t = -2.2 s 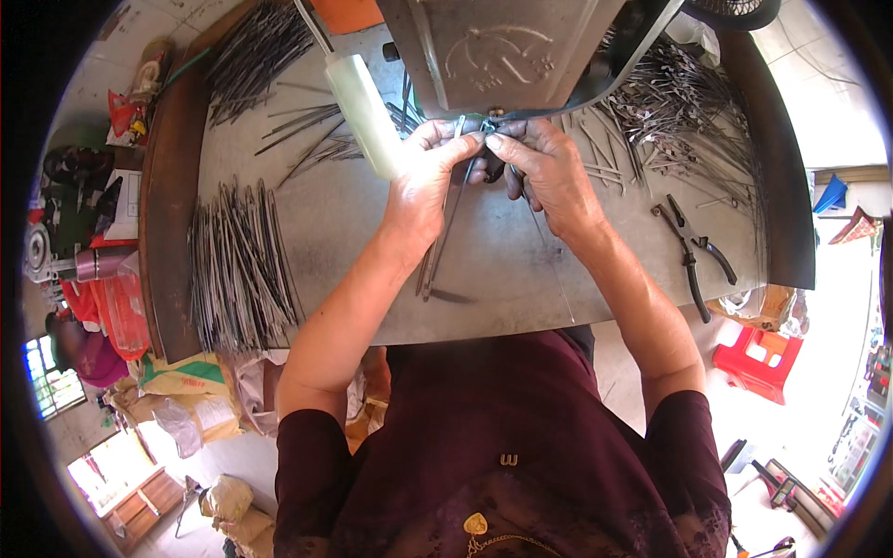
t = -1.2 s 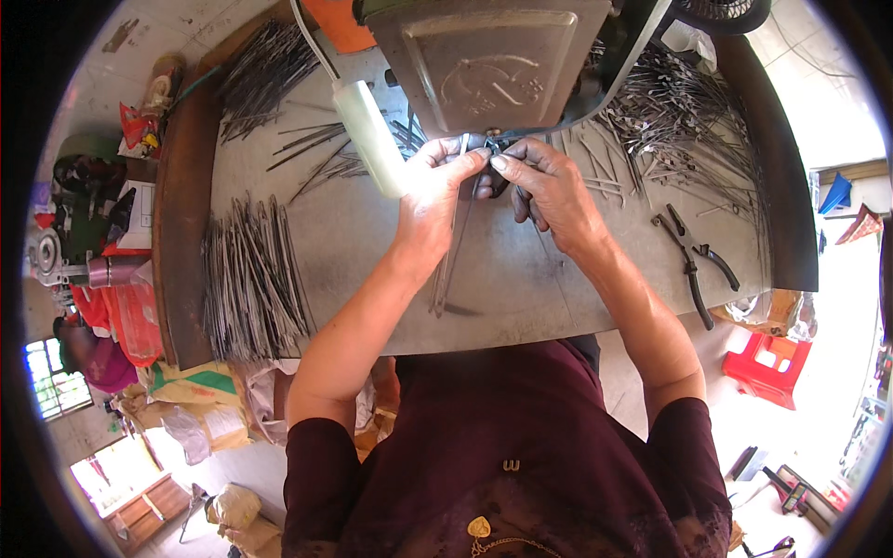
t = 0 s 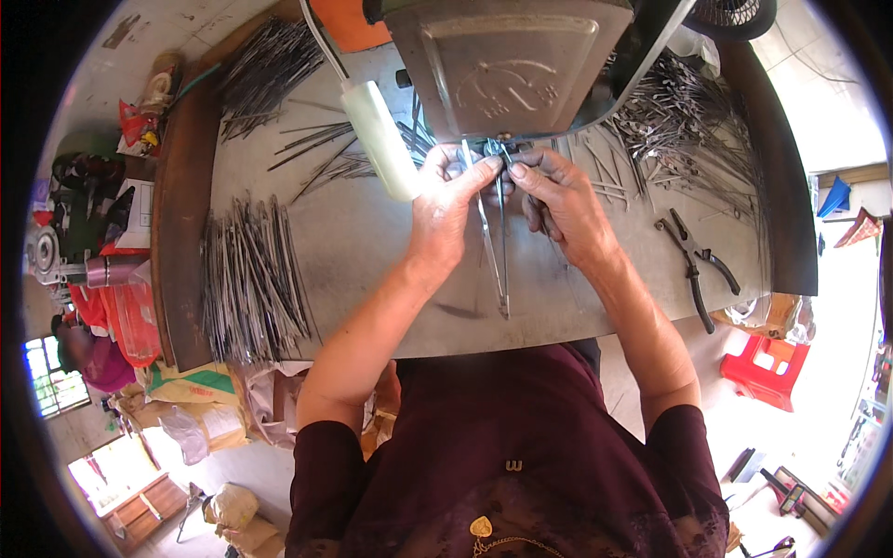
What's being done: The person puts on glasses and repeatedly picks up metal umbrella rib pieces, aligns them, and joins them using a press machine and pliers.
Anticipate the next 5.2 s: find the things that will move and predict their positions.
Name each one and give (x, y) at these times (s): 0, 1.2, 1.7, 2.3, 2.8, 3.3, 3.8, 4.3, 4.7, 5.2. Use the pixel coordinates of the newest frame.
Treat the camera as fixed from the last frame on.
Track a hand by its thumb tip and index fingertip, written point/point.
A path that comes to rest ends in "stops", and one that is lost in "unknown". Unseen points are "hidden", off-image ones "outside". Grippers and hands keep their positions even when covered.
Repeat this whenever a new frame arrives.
black-handled pliers: (692, 258) (692, 258) (692, 258) (692, 258) (700, 258) (566, 283) (552, 274) (553, 270) (561, 270) (561, 278)
hinged metal umbrella rib assembly: (498, 237) (505, 240) (507, 249) (556, 270) (556, 259) (603, 234) (590, 234) (588, 235) (596, 235) (600, 239)
left hand: (493, 163)/(481, 154) (491, 157)/(483, 159) (482, 189)/(462, 165) (525, 198)/(523, 181) (537, 183)/(539, 171) (528, 196)/(517, 185) (516, 199)/(500, 189) (517, 200)/(500, 190) (526, 198)/(508, 191) (525, 206)/(506, 196)
right hand: (516, 171)/(508, 174) (511, 166)/(504, 172) (533, 200)/(528, 205) (646, 262)/(666, 231) (694, 274)/(721, 254) (574, 329)/(565, 309) (568, 309)/(552, 285) (571, 306)/(557, 278) (563, 298)/(562, 277) (555, 317)/(553, 300)

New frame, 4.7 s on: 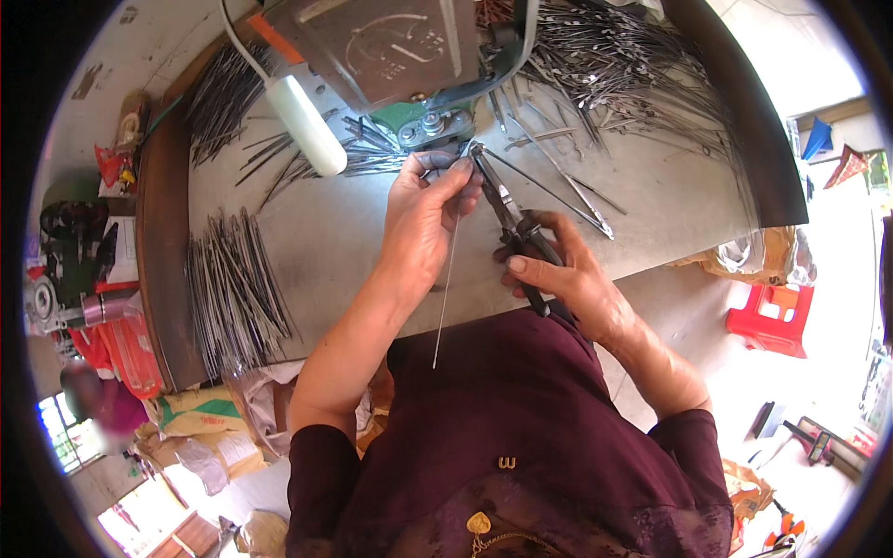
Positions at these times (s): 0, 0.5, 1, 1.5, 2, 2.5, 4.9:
black-handled pliers: (516, 227) (517, 236) (631, 230) (684, 190) stops
hinged metal umbrella rib assembly: (547, 187) (552, 190) (533, 194) (511, 196) (507, 188) (489, 187) (472, 229)
left hand: (466, 162)/(450, 160) (467, 169)/(449, 165) (439, 175)/(436, 167) (424, 180)/(426, 178) (427, 171)/(429, 168) (442, 155)/(442, 151) (445, 172)/(435, 151)
right hand: (521, 255)/(522, 237) (520, 278)/(518, 263) (636, 284)/(649, 214) (554, 126)/(553, 86) (514, 77)/(524, 78) (486, 207)/(502, 195) (451, 203)/(456, 204)

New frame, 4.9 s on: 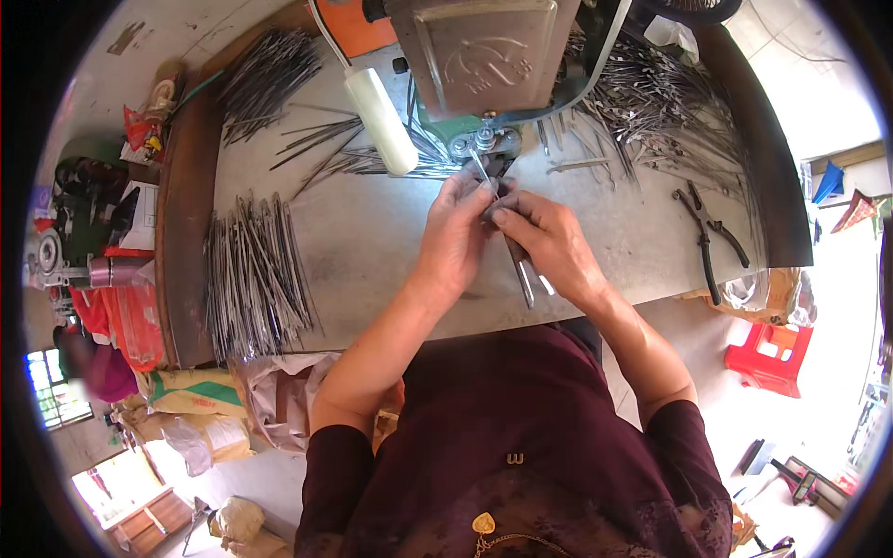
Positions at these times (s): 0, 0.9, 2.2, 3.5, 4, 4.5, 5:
hinged metal umbrella rib assembly: (511, 244) (488, 229) (505, 227) hidden hidden hidden hidden
short metal rib link pieces: hidden hidden hidden (574, 171) (554, 234) (500, 153) (497, 152)
left hand: (492, 187)/(481, 165) (482, 151)/(473, 148) (495, 152)/(482, 151) (437, 198)/(438, 188) (437, 177)/(436, 159) (473, 143)/(474, 133) (470, 148)/(473, 139)
right hand: (496, 217)/(498, 219) (514, 177)/(505, 159) (516, 174)/(506, 168) (584, 185)/(589, 173) (569, 235)/(575, 223) (509, 167)/(504, 166) (509, 169)/(503, 169)

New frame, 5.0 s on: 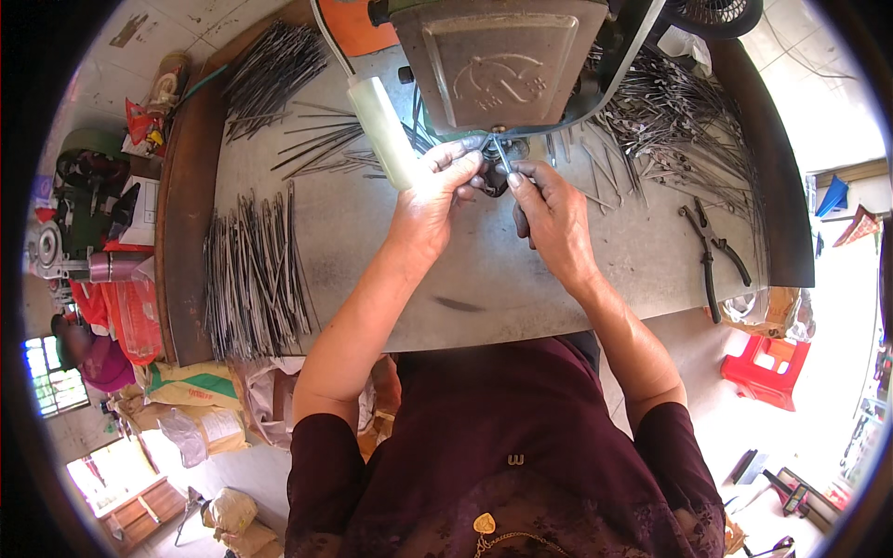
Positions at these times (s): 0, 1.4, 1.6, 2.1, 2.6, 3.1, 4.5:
short metal rib link pieces: (505, 162) (506, 164) (503, 189) (526, 230) (477, 284) (536, 193) (509, 180)
long thin metal umbrella rib: hidden hidden hidden hidden (303, 170) (390, 195) (447, 242)
left hand: (477, 157)/(481, 148) (477, 156)/(474, 142) (479, 170)/(475, 163) (357, 136)/(352, 120) (357, 149)/(356, 137) (432, 160)/(437, 136) (482, 151)/(482, 141)
right hand: (516, 181)/(510, 180) (513, 179)/(501, 183) (509, 197)/(504, 191) (527, 234)/(527, 224) (494, 292)/(478, 275) (528, 188)/(523, 195) (506, 159)/(498, 164)

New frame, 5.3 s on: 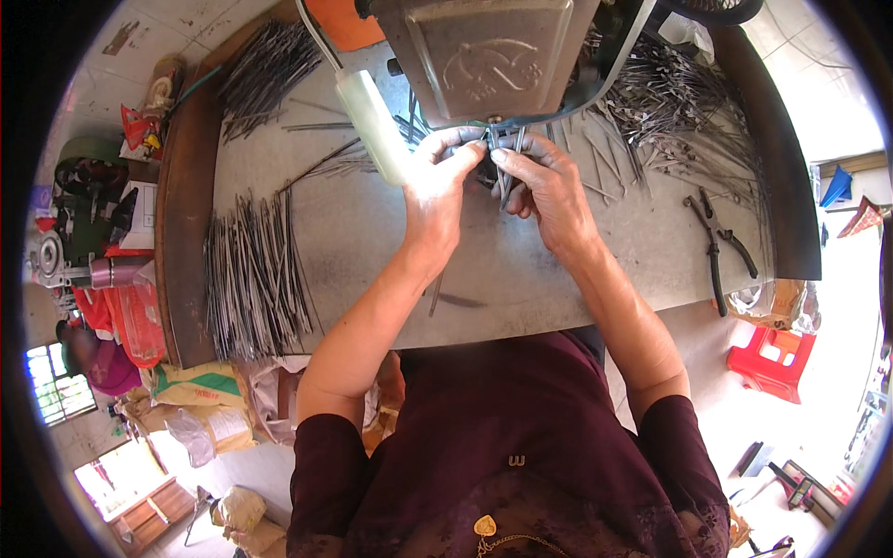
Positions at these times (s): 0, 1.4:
short metal rib link pieces: (509, 173) (530, 171)
long thin metal umbrella rib: (451, 237) (489, 235)
left hand: (479, 145)/(478, 137) (486, 162)/(481, 162)
right hand: (503, 154)/(497, 156) (521, 162)/(525, 169)

